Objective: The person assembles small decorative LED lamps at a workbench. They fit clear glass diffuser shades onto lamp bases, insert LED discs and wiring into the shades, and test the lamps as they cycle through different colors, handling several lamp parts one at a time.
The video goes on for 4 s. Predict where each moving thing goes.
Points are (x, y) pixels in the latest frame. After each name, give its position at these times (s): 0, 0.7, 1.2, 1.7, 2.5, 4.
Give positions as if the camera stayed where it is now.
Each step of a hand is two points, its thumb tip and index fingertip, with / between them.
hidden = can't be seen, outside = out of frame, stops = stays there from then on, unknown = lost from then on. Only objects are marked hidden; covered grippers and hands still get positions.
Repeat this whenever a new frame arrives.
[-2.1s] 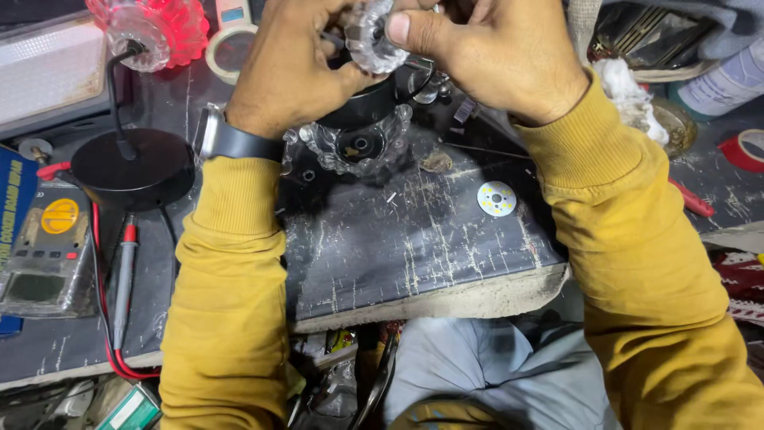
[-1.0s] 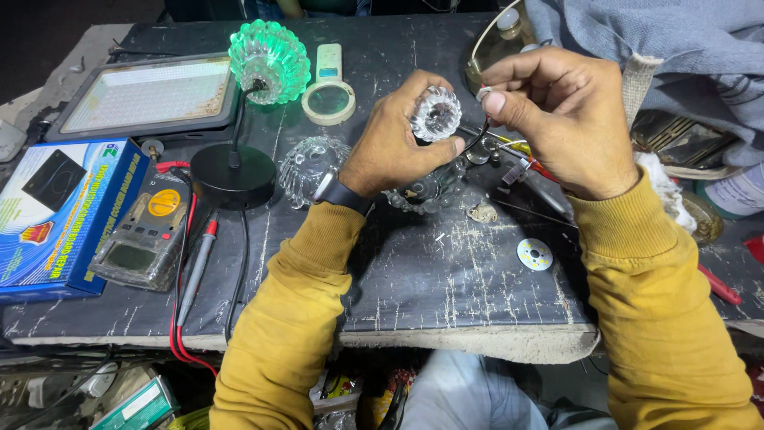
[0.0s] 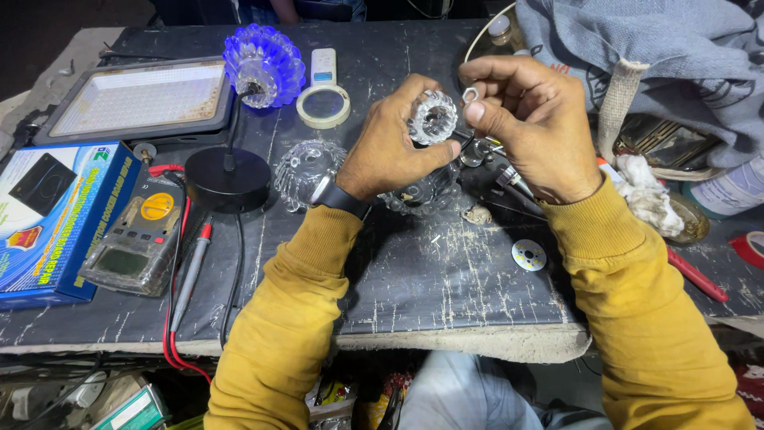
small ribbed glass ball: (432, 117) (401, 121) (388, 126) (369, 130) (337, 129) (357, 129)
small metal ring washer: (470, 96) (392, 121) (369, 132) (326, 134) (233, 138) hidden
left hand: (454, 148)/(440, 98) (419, 153)/(407, 101) (406, 158)/(396, 112) (384, 149)/(370, 112) (361, 162)/(347, 116) (368, 159)/(363, 113)
right hand: (468, 108)/(467, 77) (405, 142)/(406, 106) (399, 135)/(409, 121) (367, 139)/(383, 130) (319, 143)/(304, 126) (376, 143)/(391, 112)

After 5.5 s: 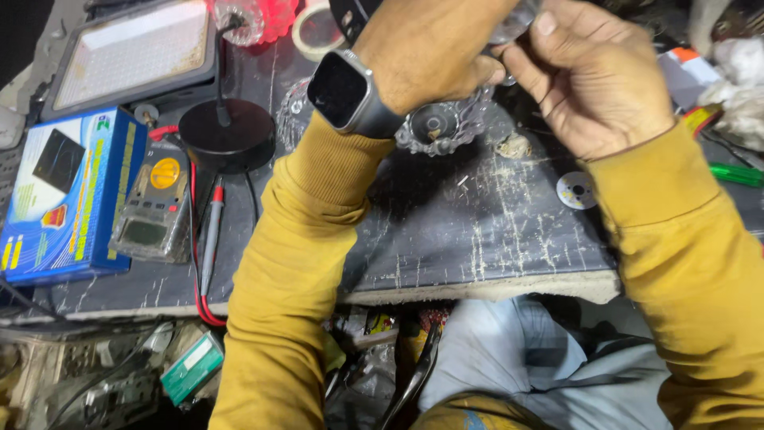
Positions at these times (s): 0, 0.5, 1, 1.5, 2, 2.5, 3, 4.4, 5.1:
small ribbed glass ball: (513, 18) outside outside outside outside (565, 1) outside (646, 51) (627, 37)
black round lamp base with cord: (353, 17) (421, 30) (501, 47) (549, 24) (597, 18) (591, 48) (638, 36) (717, 3) (697, 43)
small metal ring washer: hidden (517, 84) (498, 149) stops
left hand: (502, 67)/outside (503, 50)/outside outside outside outside (534, 3)/outside outside (612, 71)/(641, 59) (618, 76)/(596, 3)
right hand: (544, 21)/(531, 14) (511, 92)/(533, 73) (499, 48)/outside (498, 23)/outside (570, 12)/outside (568, 41)/outside (621, 67)/(690, 48) outside/(633, 24) (655, 23)/(639, 37)

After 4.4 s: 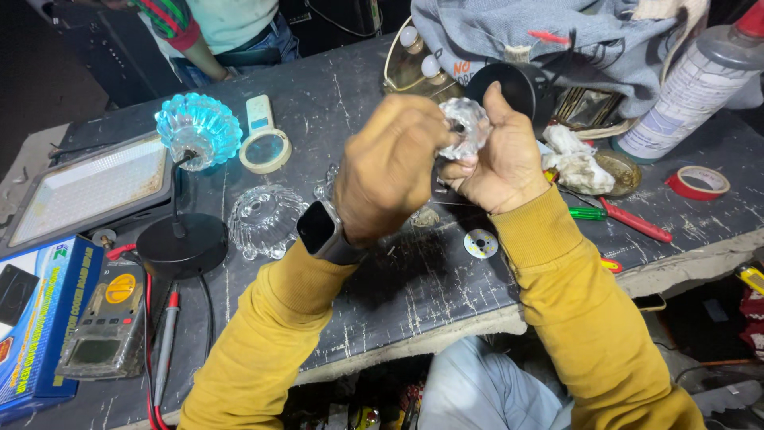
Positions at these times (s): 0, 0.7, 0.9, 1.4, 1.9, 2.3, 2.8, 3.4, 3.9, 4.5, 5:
small ribbed glass ball: (463, 128) (455, 120) (475, 101) (453, 124) (418, 152) (415, 148) (404, 148) (391, 149) (383, 149) stops
black round lamp base with cord: (507, 93) (512, 118) (545, 106) (539, 94) (514, 104) (515, 105) (512, 111) (491, 105) (484, 106) (484, 109) (477, 111)
clear flower-shaped glass shade: (331, 185) (331, 185) (331, 185) (357, 164) (362, 164) (366, 165) (353, 169) (335, 170) (322, 172) (328, 177) (326, 171)
left hand: (431, 144)/(436, 134) (441, 147)/(413, 102) (436, 237)/(402, 121) (327, 139)/(345, 135) (337, 143)/(342, 124) (354, 149)/(346, 123) (338, 145)/(346, 127) (267, 143)/(335, 126) (275, 142)/(328, 128) (287, 147)/(339, 135) (319, 158)/(345, 145)
right hand: (496, 81)/(461, 111) (481, 109)/(474, 119) (500, 98)/(492, 107) (494, 100)/(487, 123) (464, 120)/(464, 133) (463, 121)/(461, 131) (449, 132)/(446, 136) (434, 137)/(435, 136) (427, 141)/(430, 134) (429, 137)/(432, 132) (422, 139)/(427, 133)

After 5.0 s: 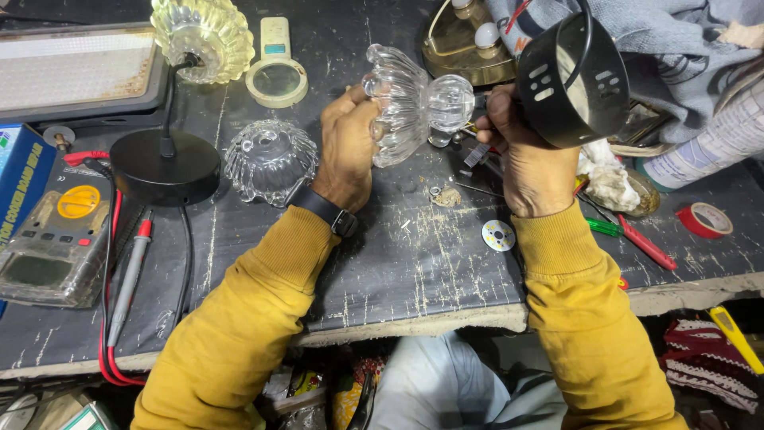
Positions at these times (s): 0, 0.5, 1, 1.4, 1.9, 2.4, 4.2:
black round lamp base with cord: (571, 81) (518, 75) (482, 74) (474, 75) (477, 78) (496, 68) hidden
clear flower-shaped glass shade: (396, 105) (420, 115) (390, 139) (383, 142) (386, 141) (382, 128) (399, 108)
left hand: (374, 93)/(400, 87) (408, 144)/(401, 60) (399, 167)/(374, 91) (438, 214)/(373, 88) (447, 201)/(378, 76) (443, 181)/(368, 67) (449, 143)/(400, 62)
right hand: (498, 100)/(502, 95) (468, 104)/(453, 82) (445, 139)/(436, 107) (432, 143)/(422, 110) (452, 107)/(417, 101) (471, 96)/(444, 97) unknown

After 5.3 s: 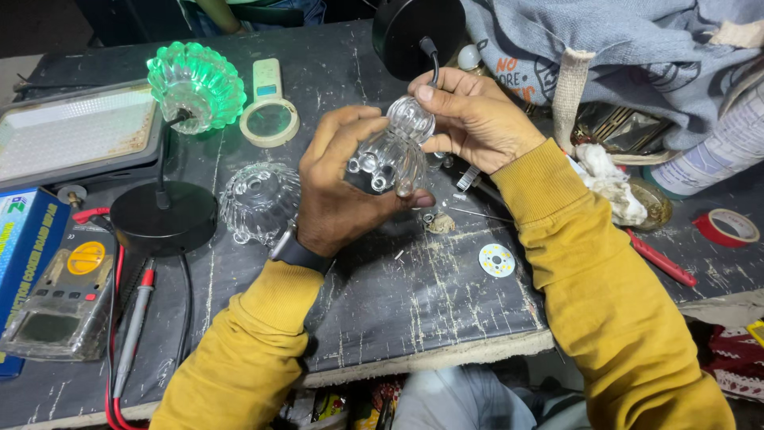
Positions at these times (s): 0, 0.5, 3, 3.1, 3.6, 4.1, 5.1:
small ribbed glass ball: (411, 119) (444, 89) hidden (384, 97) (386, 105) (415, 121) (389, 96)
black round lamp base with cord: (419, 33) (417, 23) hidden hidden hidden (320, 106) (270, 96)
clear flower-shaped glass shade: (387, 164) (320, 149) (299, 200) stops
small round finned heat sink: (468, 178) (468, 178) (430, 179) (433, 172) (438, 138) (426, 139) (430, 141)
left hand: (433, 201)/(388, 119) (376, 169)/(330, 103) unknown
right hand: (427, 88)/(417, 91) (462, 56)/(440, 59) (437, 205)/(444, 162) (438, 202)/(440, 148) (444, 158)/(469, 111) (444, 152)/(458, 139) (449, 155)/(460, 145)

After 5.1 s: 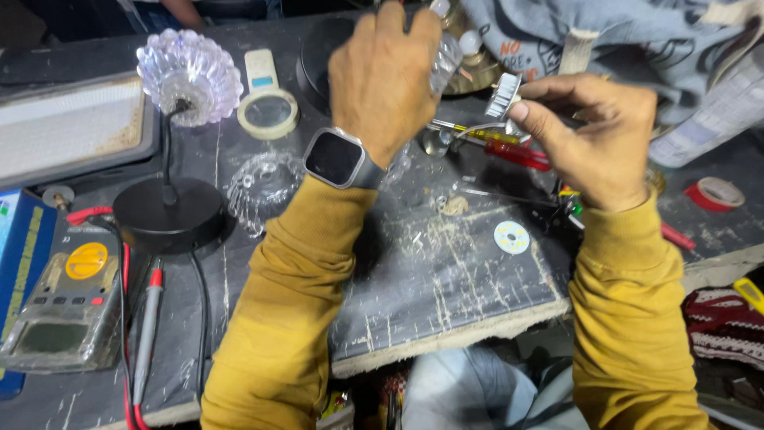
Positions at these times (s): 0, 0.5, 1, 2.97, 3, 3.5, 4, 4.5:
small ribbed glass ball: (444, 60) (434, 56) (423, 52) outside outside (430, 18) outside (428, 10)
black round lamp base with cord: (322, 62) hidden hidden (367, 51) (367, 51) (420, 80) (466, 105) (482, 111)
small round finned heat sink: (504, 96) (493, 178) (497, 142) (514, 168) stops
right hand: (509, 115)/(519, 105) (506, 184)/(509, 162) (517, 145)/(517, 129) outside (502, 425)/outside (588, 45)/(582, 15) (461, 65)/(442, 26) (466, 57)/(455, 48)

